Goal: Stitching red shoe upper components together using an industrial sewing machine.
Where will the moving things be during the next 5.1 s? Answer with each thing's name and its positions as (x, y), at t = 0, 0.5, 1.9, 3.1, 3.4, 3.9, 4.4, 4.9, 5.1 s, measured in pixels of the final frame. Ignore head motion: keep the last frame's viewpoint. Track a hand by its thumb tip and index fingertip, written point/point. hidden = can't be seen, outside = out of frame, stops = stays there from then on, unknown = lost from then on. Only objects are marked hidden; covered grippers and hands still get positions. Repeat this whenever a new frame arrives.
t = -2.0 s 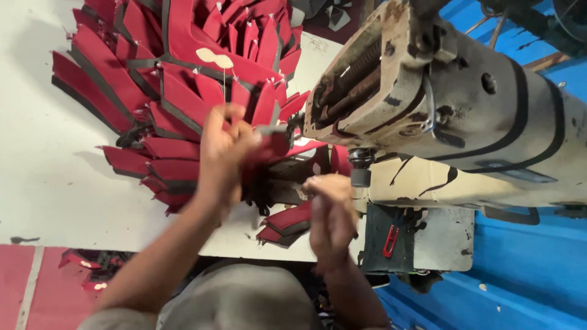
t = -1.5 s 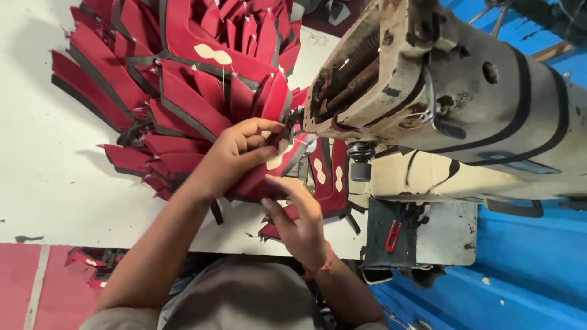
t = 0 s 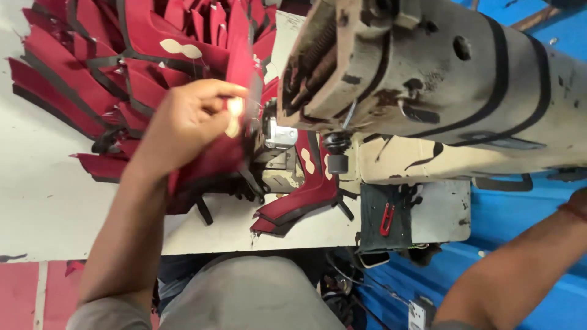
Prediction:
red shoe upper with cream patches: (225, 151) (200, 115) (200, 115) (200, 115) (200, 115) (200, 115) (200, 115) hidden hidden
red shoe upper with cream patches: (312, 186) (312, 186) (254, 186) (240, 173) (250, 178) (271, 172) (250, 163) (259, 155) (262, 150)
left hand: (226, 115)/(243, 93) (223, 151)/(216, 140) (234, 142)/(233, 126) (242, 153)/(251, 138) (247, 156)/(250, 136) (260, 154)/(253, 139) (250, 138)/(257, 116) (251, 134)/(252, 119) (246, 132)/(241, 118)

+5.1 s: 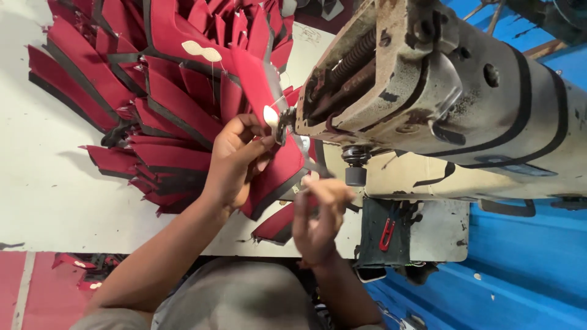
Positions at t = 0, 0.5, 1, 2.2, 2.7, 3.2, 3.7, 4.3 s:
red shoe upper with cream patches: (282, 158) (291, 152) (293, 153) (289, 150) (287, 152) (284, 150) (276, 154) (281, 149)
left hand: (269, 139)/(265, 125) (263, 142)/(259, 132) (236, 97)/(258, 96) (267, 155)/(276, 140) (270, 155)/(279, 141) (269, 153)/(278, 141) (256, 157)/(267, 148) (273, 163)/(272, 151)
right hand: (309, 185)/(314, 172) (287, 194)/(294, 168) (292, 196)/(298, 169) (317, 162)/(325, 144) unknown

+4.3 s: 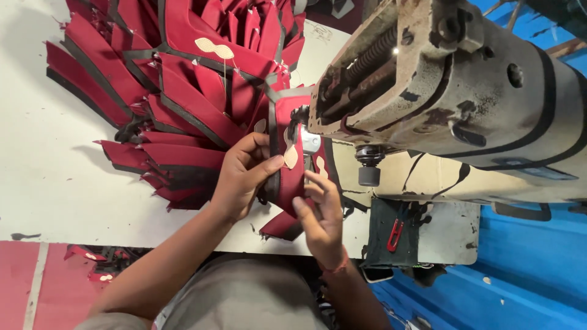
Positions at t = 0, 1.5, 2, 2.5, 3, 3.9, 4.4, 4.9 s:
red shoe upper with cream patches: (289, 147) (290, 125) (293, 130) (304, 150) (268, 175) (276, 174) (272, 171) (237, 123)
left hand: (281, 160)/(280, 148) (275, 136)/(263, 137) (281, 169)/(271, 142) (241, 113)/(257, 105) (279, 152)/(287, 128) (290, 151)/(291, 112) (284, 151)/(285, 122) (246, 124)/(241, 94)
right hand: (298, 202)/(307, 175) (321, 171)/(320, 150) (301, 184)/(308, 161) (320, 163)/(322, 147) (281, 184)/(290, 157) unknown

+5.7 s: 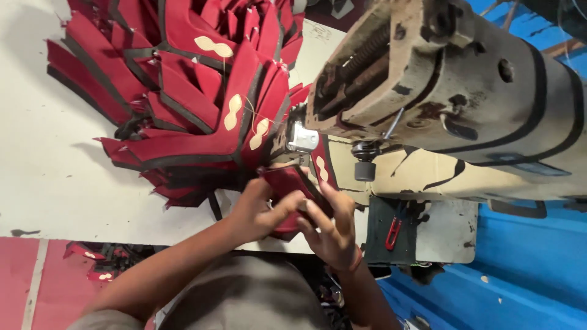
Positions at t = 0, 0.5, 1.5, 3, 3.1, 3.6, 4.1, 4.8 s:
red shoe upper with cream patches: (289, 191) (320, 177) (271, 165) (293, 170) (287, 170) (282, 154) (298, 150) (310, 143)
left hand: (302, 204)/(304, 171) (280, 123)/(282, 105) (268, 151)/(283, 130) (286, 155)/(282, 129) (284, 149)/(285, 124) (281, 134)/(290, 117) (278, 140)/(274, 130) (269, 119)/(264, 86)
right hand: (310, 208)/(321, 197) (335, 168)/(333, 159) (270, 187)/(282, 162) (305, 188)/(306, 164) (295, 188)/(300, 166) (287, 180)/(297, 155) (305, 199)/(315, 186) (286, 198)/(292, 172)

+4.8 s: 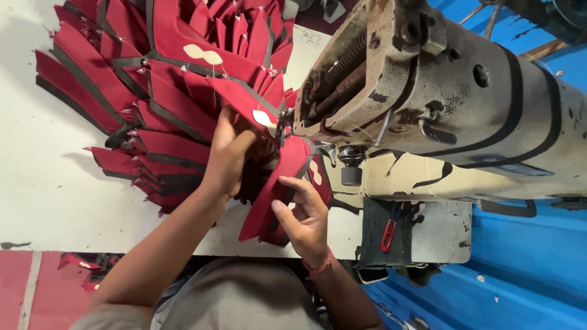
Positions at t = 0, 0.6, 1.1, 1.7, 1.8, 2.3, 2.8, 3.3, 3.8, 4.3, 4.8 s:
red shoe upper with cream patches: (289, 154) (281, 148) (275, 153) (281, 144) (279, 145) (275, 138) (275, 131) (268, 147) (270, 180) (255, 178) (264, 176)
left hand: (256, 128)/(250, 95) (263, 155)/(272, 141) (264, 161)/(267, 145) (275, 154)/(268, 136) (271, 148)/(269, 131) (262, 143)/(264, 126) (262, 148)/(251, 133) (252, 152)/(267, 117) (266, 166)/(269, 138) (260, 159)/(270, 132) (270, 160)/(269, 123)
right hand: (277, 205)/(282, 179) (286, 201)/(292, 187) (256, 219)/(260, 201) (288, 203)/(296, 175) (275, 203)/(287, 174) (283, 198)/(291, 168) (315, 179)/(310, 162) (294, 181)/(295, 166) (280, 195)/(290, 172) (262, 206)/(274, 175) (373, 217)/(375, 205)

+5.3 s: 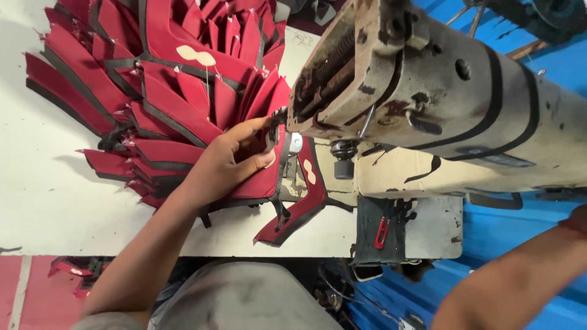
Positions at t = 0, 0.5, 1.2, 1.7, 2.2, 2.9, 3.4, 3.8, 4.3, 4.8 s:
red shoe upper with cream patches: (259, 179) (218, 132) (241, 115) stops
red shoe upper with cream patches: (312, 194) (312, 194) (306, 206) (278, 190) (299, 192) (251, 188) (235, 180) (243, 183) (279, 182) (256, 171)
left hand: (271, 159)/(275, 121) (234, 128)/(241, 106) (283, 223)/(295, 208) (288, 204)/(295, 180) (259, 141)/(262, 121) (255, 164)/(264, 144) (247, 157)/(262, 137) (252, 166)/(262, 146) (272, 165)/(263, 144) (260, 147)/(266, 123)
right hand: (572, 213)/(571, 204) (582, 205)/(582, 180) (312, 176)/(317, 155) (292, 202)/(302, 197) (319, 182)/(319, 172) (264, 196)/(270, 178) (243, 196)/(255, 171) (251, 202)/(261, 175) (304, 185)/(302, 168) (268, 192)/(276, 169)

